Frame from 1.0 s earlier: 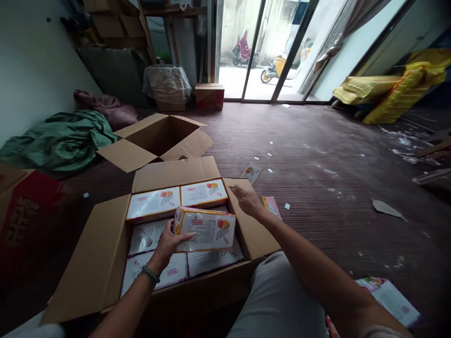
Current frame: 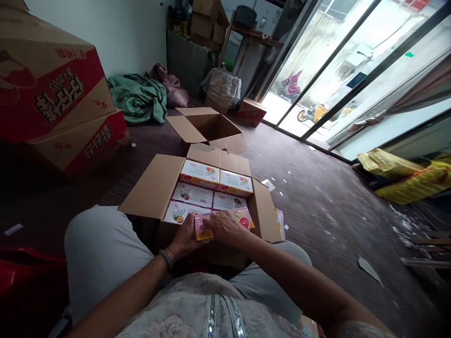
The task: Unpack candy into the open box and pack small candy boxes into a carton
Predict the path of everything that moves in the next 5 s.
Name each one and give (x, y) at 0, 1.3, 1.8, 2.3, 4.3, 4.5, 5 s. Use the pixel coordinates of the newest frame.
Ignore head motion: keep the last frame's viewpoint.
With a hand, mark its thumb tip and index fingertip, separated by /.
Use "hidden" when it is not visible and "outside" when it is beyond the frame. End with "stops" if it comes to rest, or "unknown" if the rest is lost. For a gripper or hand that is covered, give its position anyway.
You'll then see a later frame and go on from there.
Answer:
pink and yellow candy box: (225, 223) (251, 189) (272, 191) (275, 199) stops
pink and yellow candy box: (199, 173) (199, 173) (199, 173) (199, 173) (226, 211) (222, 209) (236, 196)
right hand: (210, 227)/(209, 226) (269, 201)/(275, 189) (278, 194)/(284, 191) (259, 182)/(257, 186) (214, 208)/(210, 210) (233, 209)/(228, 212) (283, 192)/(274, 194)

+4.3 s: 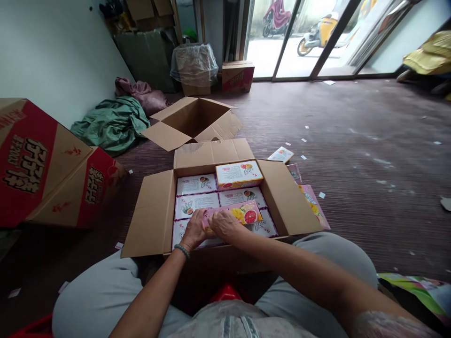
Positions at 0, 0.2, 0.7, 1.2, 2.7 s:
pink and yellow candy box: (234, 217) (228, 217) (232, 197) (284, 155) (274, 143)
pink and yellow candy box: (239, 174) (239, 174) (239, 174) (239, 174) (265, 223)
left hand: (212, 230)/(208, 212) (212, 231)/(208, 211) (232, 197)/(219, 195) (291, 143)/(286, 156) (245, 221)/(239, 207)
right hand: (215, 223)/(211, 226) (239, 215)/(235, 219) (295, 177)/(284, 180) (313, 165)/(300, 166) (269, 174)/(265, 180)

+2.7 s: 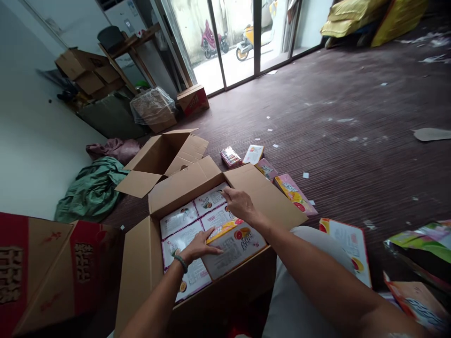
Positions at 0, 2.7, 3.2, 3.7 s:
pink and yellow candy box: (236, 242) (232, 158) stops
purple and white candy box: (217, 218) (222, 218) (226, 213) (231, 208)
left hand: (220, 247)/(216, 231) (211, 215)/(207, 221) unknown
right hand: (221, 192)/(223, 197) (245, 198)/(242, 200) (246, 192)/(242, 194) (244, 188)/(244, 191)

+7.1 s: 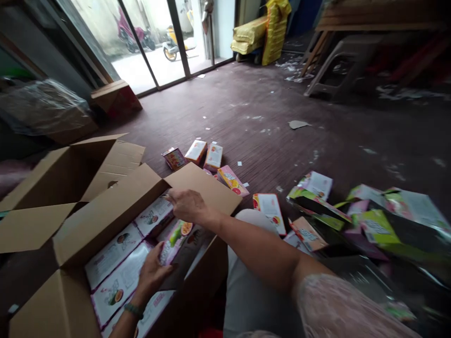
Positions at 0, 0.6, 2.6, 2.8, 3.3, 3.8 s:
purple and white candy box: (178, 244) (134, 287) (198, 169) stops
purple and white candy box: (120, 284) (120, 284) hidden (135, 273) (150, 257) (174, 226)
left hand: (168, 263)/(161, 242) (133, 321)/(113, 301) unknown
right hand: (167, 199)/(171, 200) (137, 284)/(140, 282) (176, 237)/(175, 242) (173, 234)/(173, 242) (174, 229)/(172, 234) (177, 224)/(176, 227)

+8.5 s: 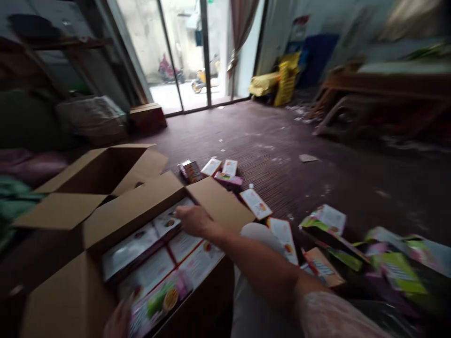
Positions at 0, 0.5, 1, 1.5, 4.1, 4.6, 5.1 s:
purple and white candy box: (161, 302) (158, 266) (174, 275) (193, 260) (232, 183) stops
purple and white candy box: (169, 220) (169, 220) (169, 220) (169, 220) (180, 243) (171, 262) (175, 274)
left hand: outside/(137, 299) (142, 303)/(129, 279) (165, 304)/(155, 277) (164, 304)/(155, 286) (177, 259)/(171, 242) (160, 291)/(148, 273) (157, 302)/(152, 287)
right hand: (179, 221)/(177, 219) (172, 232)/(171, 233) unknown

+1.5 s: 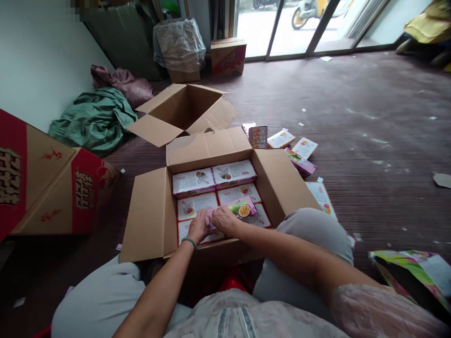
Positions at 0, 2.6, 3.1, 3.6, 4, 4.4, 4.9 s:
purple and white candy box: (233, 212) (309, 166) stops
purple and white candy box: (234, 173) (237, 196) (235, 208) (234, 217) (226, 218) (214, 216) (282, 121)
left hand: (214, 229)/(209, 214) (230, 206)/(228, 191) (218, 221)/(212, 204) (214, 226)/(214, 215) (208, 228)/(209, 210) (197, 221)/(190, 204) (258, 124)/(253, 131)
right hand: (215, 220)/(215, 220) (266, 182)/(261, 180) (242, 204)/(238, 204) (221, 220)/(220, 221) (242, 211)/(240, 213) (257, 197)/(253, 196) (283, 170)/(275, 172)

